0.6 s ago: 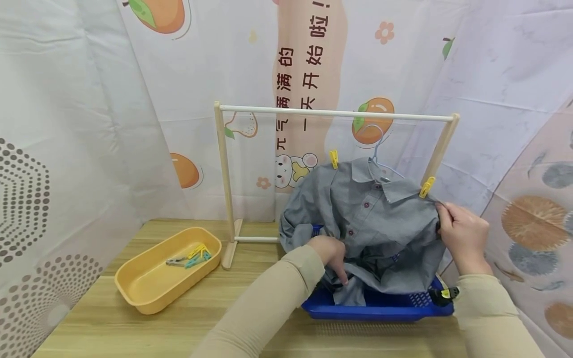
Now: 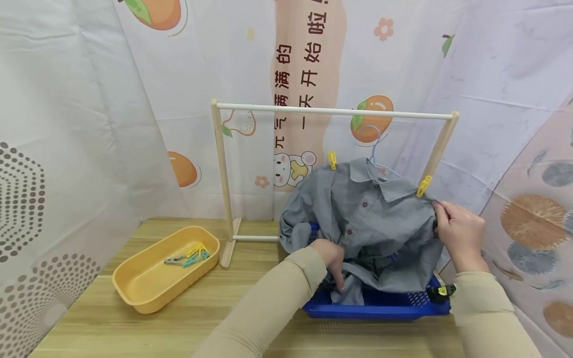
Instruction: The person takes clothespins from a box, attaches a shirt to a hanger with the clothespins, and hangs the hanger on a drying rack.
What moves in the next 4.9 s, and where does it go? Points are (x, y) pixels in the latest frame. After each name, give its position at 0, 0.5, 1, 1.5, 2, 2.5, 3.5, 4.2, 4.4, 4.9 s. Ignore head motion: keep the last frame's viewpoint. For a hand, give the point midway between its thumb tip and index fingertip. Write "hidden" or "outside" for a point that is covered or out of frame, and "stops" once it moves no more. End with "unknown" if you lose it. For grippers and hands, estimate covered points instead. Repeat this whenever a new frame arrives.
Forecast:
grey shirt pinned to a blue hanger with yellow clothespins: (364, 227) (364, 230) (362, 230) (363, 231) (362, 229) (362, 227) (364, 225) (357, 220) (353, 218) (341, 211)
left hand: (340, 281) (334, 290) (333, 284) (332, 273) (325, 267) (323, 257) (318, 230) (308, 210) (302, 203) (277, 187)

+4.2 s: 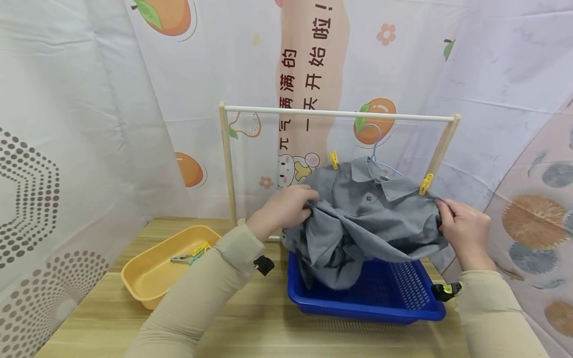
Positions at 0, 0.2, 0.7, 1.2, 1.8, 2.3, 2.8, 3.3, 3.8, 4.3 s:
grey shirt pinned to a blue hanger with yellow clothespins: (360, 219) (357, 217) (345, 210) (321, 206) (292, 204) (284, 208) (300, 224) (313, 235) stops
left hand: (313, 209) (307, 202) (283, 186) (252, 182) (211, 186) (203, 204) (219, 255) (236, 303) (232, 272) (210, 230)
right hand: (443, 205) (442, 205) (434, 203) (420, 195) (388, 189) (379, 190) (388, 199) (397, 207) (406, 210) (406, 208)

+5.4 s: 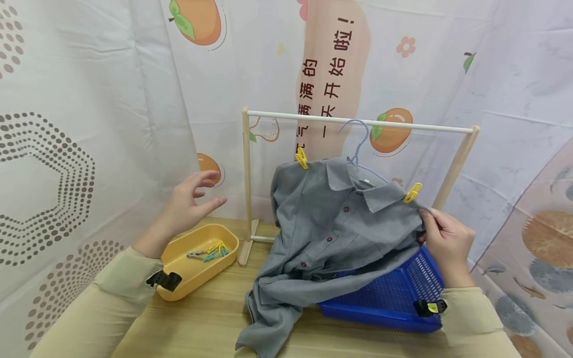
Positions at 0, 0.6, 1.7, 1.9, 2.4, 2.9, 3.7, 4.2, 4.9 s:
grey shirt pinned to a blue hanger with yellow clothespins: (331, 236) (330, 235) (330, 236) (329, 236) (329, 236) (327, 236) (324, 234) (315, 225) (304, 219)
left hand: (217, 187) (208, 171) (226, 172) (228, 173) (237, 177) (243, 180) stops
right hand: (426, 211) (424, 210) (423, 209) (423, 209) (422, 209) (419, 208) (412, 202) (402, 188) (383, 180)

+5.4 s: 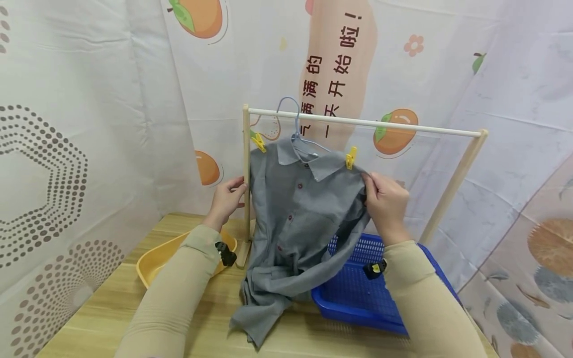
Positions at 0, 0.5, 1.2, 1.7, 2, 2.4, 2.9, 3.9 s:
grey shirt pinned to a blue hanger with yellow clothespins: (295, 221) (288, 216) (281, 216) (282, 218) (281, 220) (281, 222) (287, 223) (288, 223)
right hand: (369, 182) (358, 181) (332, 172) (333, 178) (331, 186) (332, 190) (342, 195) (362, 184)

